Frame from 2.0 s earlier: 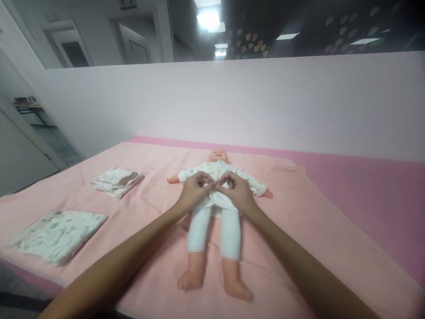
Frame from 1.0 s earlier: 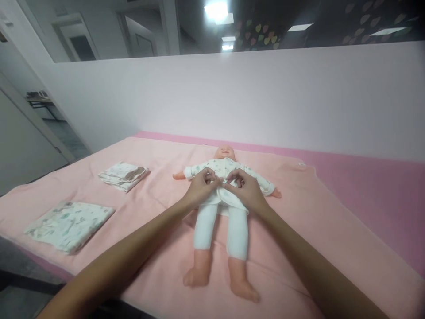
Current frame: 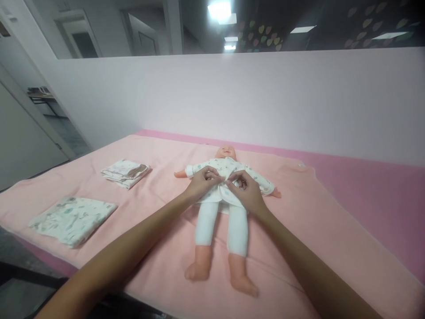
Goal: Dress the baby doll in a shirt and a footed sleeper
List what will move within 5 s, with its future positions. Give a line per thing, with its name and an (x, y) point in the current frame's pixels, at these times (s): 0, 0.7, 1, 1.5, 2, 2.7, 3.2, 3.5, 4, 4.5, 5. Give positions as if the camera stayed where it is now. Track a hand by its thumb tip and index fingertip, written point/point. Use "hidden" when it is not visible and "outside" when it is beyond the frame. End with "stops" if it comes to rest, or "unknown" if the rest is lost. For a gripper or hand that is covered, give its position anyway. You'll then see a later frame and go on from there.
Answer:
left hand: (226, 180)/(218, 176) (225, 178)/(216, 176) (227, 180)/(220, 176) (226, 182)/(220, 175) (225, 180)/(221, 176) (221, 183)/(222, 175) (225, 187)/(227, 176) (226, 196)/(228, 177) (222, 168)/(223, 170) stops
right hand: (228, 182)/(231, 180) (226, 183)/(229, 181) (226, 183)/(229, 183) (227, 183)/(230, 184) (227, 183)/(229, 182) (238, 196)/(239, 195) (228, 191)/(240, 199) (223, 199)/(233, 208) (230, 169)/(230, 167) stops

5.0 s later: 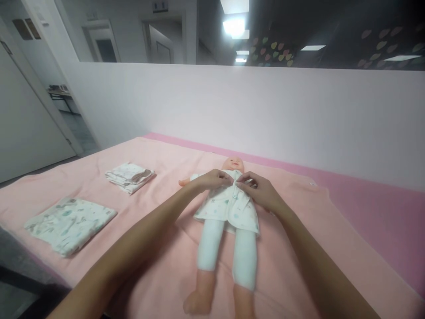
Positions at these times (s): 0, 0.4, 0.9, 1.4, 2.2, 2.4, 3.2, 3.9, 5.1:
left hand: (233, 185)/(233, 186) (234, 183)/(231, 185) (238, 181)/(231, 186) (237, 181)/(236, 186) (233, 179)/(232, 181) (228, 185)/(234, 180) (232, 185)/(236, 178) (232, 185)/(234, 176) unknown
right hand: (239, 185)/(239, 183) (236, 184)/(240, 182) (237, 185)/(237, 183) (235, 184)/(237, 182) (235, 182)/(237, 179) (236, 184)/(241, 178) (237, 222)/(232, 215) (233, 224)/(235, 219) (235, 183)/(238, 187)

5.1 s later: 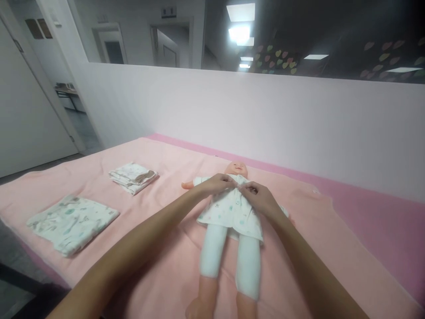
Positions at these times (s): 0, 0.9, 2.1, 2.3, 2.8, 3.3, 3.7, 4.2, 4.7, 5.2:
right hand: (239, 188)/(241, 192) (246, 188)/(240, 191) (244, 201)/(245, 201) (241, 205)/(242, 205) (239, 205)/(241, 205) (239, 205)/(242, 207) (239, 206)/(242, 209) (240, 208)/(242, 210) (240, 207)/(241, 210) (239, 206)/(242, 205)

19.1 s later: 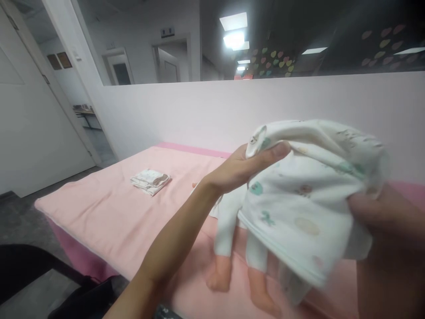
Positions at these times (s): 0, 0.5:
white sleeper with green prints: (309, 204) (300, 212)
left hand: (288, 149)/(299, 156) (289, 179)/(285, 172)
right hand: (336, 198)/(278, 180) (328, 278)/(280, 236)

